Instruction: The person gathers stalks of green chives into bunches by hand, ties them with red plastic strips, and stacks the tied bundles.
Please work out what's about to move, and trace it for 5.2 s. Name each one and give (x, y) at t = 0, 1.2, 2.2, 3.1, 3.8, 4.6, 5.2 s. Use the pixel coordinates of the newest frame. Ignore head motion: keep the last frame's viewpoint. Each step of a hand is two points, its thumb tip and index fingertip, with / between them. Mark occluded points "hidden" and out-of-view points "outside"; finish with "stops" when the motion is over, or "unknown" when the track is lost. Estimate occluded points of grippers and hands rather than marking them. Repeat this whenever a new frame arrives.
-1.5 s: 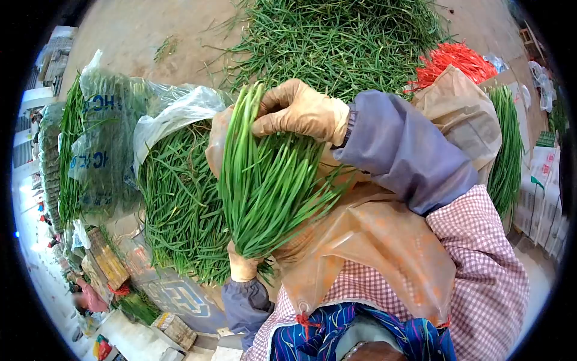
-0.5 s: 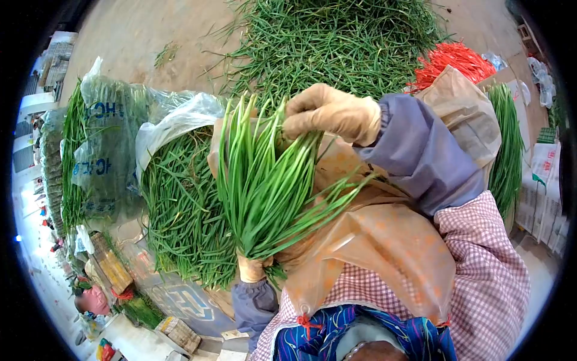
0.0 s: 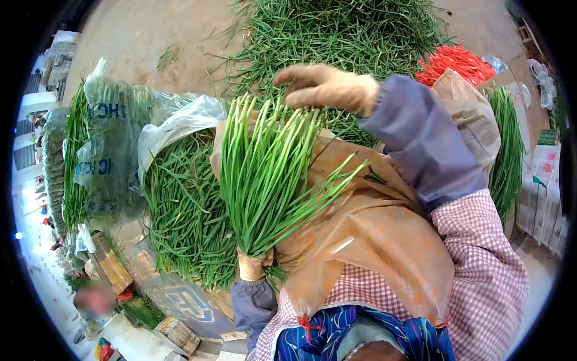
bunch of green chives: (266, 179) (256, 181) (255, 180) (255, 180) (262, 178) (267, 179) (326, 195)
left hand: (262, 237)/(265, 234) (253, 242)/(258, 260) (267, 247)/(266, 249) (260, 249)/(257, 261) (269, 249)/(272, 261) (285, 248)/(279, 240) (296, 285)/(291, 243)
right hand: (285, 101)/(278, 92) (318, 140)/(312, 133) (297, 127)/(292, 122) (363, 83)/(353, 66) (357, 147)/(351, 156) (339, 171)/(307, 149) (345, 145)/(307, 137)

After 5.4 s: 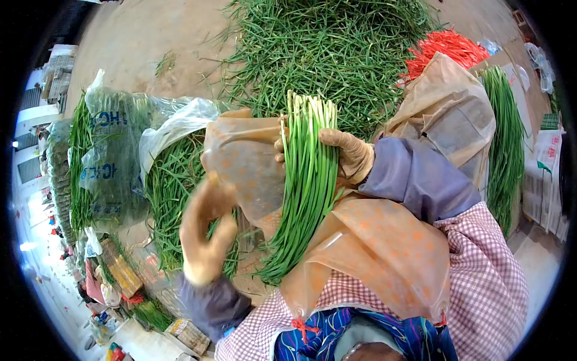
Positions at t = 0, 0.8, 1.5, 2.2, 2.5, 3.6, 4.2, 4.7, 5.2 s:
bunch of green chives: (307, 185) (317, 167) (327, 165) (337, 154) (346, 161) (454, 113) (548, 145) (550, 141) (508, 121)
left hand: (237, 220)/(212, 178) (288, 92)/(272, 76) (354, 160)/(355, 137) (344, 161)/(332, 136) (353, 165)/(340, 146) outside (527, 121)/(514, 109) (506, 113)/(497, 104) (502, 107)/(488, 100)
right hand: (322, 133)/(285, 125) (326, 118)/(299, 112) (334, 43)/(302, 38) (345, 45)/(341, 47) (340, 111)/(342, 106) (487, 163)/(470, 127) (550, 161)/(551, 147) (550, 150)/(553, 137) (513, 125)/(527, 111)

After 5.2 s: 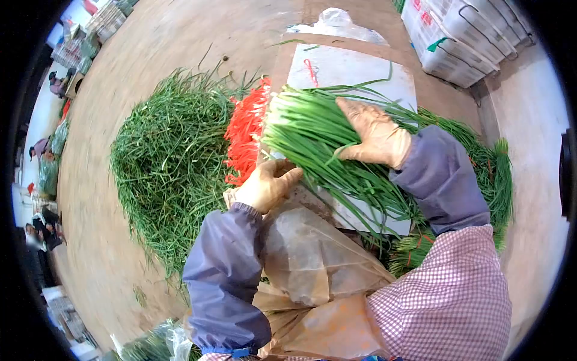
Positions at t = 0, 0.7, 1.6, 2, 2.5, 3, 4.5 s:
bunch of green chives: (338, 140) (337, 152) (337, 126) (337, 126) (337, 126) (337, 126) (319, 185)
red plastic strip: (312, 72) (312, 72) (290, 176) (293, 161) (288, 188) (315, 155) (325, 179)
left hand: (301, 170)/(293, 169) (277, 175)/(275, 171) (250, 184)/(246, 182) (263, 185)/(263, 179) (281, 163)/(284, 152) (312, 177)/(312, 166) (301, 192)/(301, 189)
right hand: (337, 154)/(341, 97) (314, 116)/(321, 81) (285, 182)/(282, 178) (285, 188)/(285, 184) (299, 190)/(293, 186) (317, 170)/(315, 165) (305, 136)/(303, 131)

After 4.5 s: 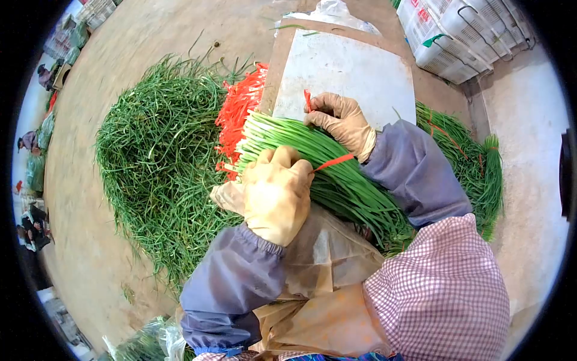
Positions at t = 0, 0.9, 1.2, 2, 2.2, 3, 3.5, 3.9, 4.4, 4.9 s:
bunch of green chives: (325, 170) (326, 170) (327, 173) (326, 145) (334, 113) (328, 86) (293, 109) (323, 128) (342, 110) (351, 122)
red plastic strip: (326, 164) (306, 126) (308, 140) (308, 136) (306, 145) hidden hidden (300, 135) (303, 129) (316, 152)
left hand: (308, 176)/(308, 173) (301, 151)/(295, 149) (301, 151)/(293, 146) (298, 139)/(294, 110) (291, 122)/(283, 110) (335, 155)/(283, 69) (307, 178)/(253, 106) (196, 124)/(190, 107) (298, 169)/(288, 100) (303, 158)/(295, 105)
right hand: (309, 118)/(306, 113) (313, 128)/(308, 123) (318, 135)/(308, 136) (294, 111)/(294, 108) (316, 176)/(312, 183) (365, 127)/(361, 118) (328, 134)/(330, 129) (305, 171)/(300, 176) (317, 164)/(308, 165) (327, 203)/(326, 208)

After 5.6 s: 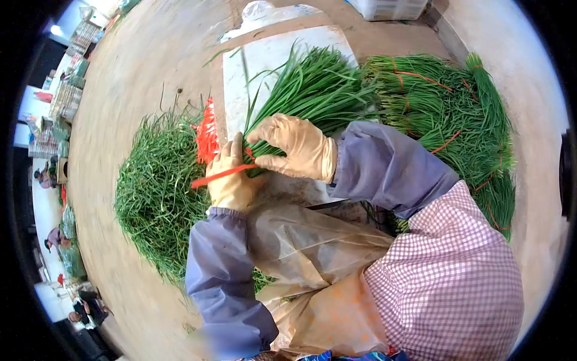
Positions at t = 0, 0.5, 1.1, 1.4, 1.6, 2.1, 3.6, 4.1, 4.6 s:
bunch of green chives: (293, 104) (280, 121) (269, 126) (258, 114) (256, 113) (269, 118) (328, 194) (443, 165) (484, 101)
red plastic strip: (245, 165) (246, 165) (254, 147) hidden hidden hidden hidden (406, 143) (480, 67)
left hand: (261, 174)/(237, 137) (256, 170)/(229, 141) (242, 146)/(237, 146) (247, 157)/(245, 157) (240, 154)/(238, 152) (252, 132)/(247, 125) (271, 173)/(285, 145) (346, 143)/(396, 99) (222, 197)/(207, 160)
right hand: (259, 158)/(254, 140) (260, 175)/(248, 157) (247, 156)/(255, 150) (261, 119)/(260, 115) (258, 127)/(258, 126) (286, 148)/(284, 144) (309, 199)/(272, 126) (431, 191)/(427, 142) (477, 94)/(484, 80)

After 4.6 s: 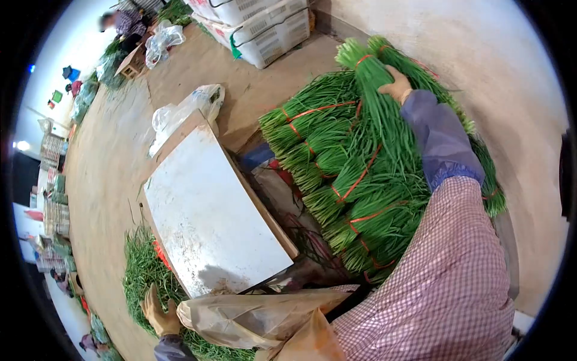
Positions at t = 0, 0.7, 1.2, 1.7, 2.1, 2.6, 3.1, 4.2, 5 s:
bunch of green chives: (380, 101) (376, 77) (382, 80) (381, 83) (382, 88) (354, 137) stops
red plastic strip: (364, 60) (366, 60) (367, 60) (379, 53) (380, 59) (373, 65) (373, 65) hidden hidden
red plastic strip: hidden hidden hidden hidden hidden hidden hidden (174, 245) (212, 227)
left hand: (170, 304)/(151, 285) (207, 338)/(199, 331) (201, 332)/(194, 324) outside/(198, 355) outside outside/(214, 357) outside/(211, 355) outside outside
right hand: (380, 89)/(384, 66) (399, 104)/(386, 86) (405, 95)/(415, 76) (413, 83)/(423, 76) (420, 99)/(425, 85) (416, 115)/(422, 99) (167, 278)/(168, 270) (161, 243)/(167, 242) (200, 230)/(193, 207)

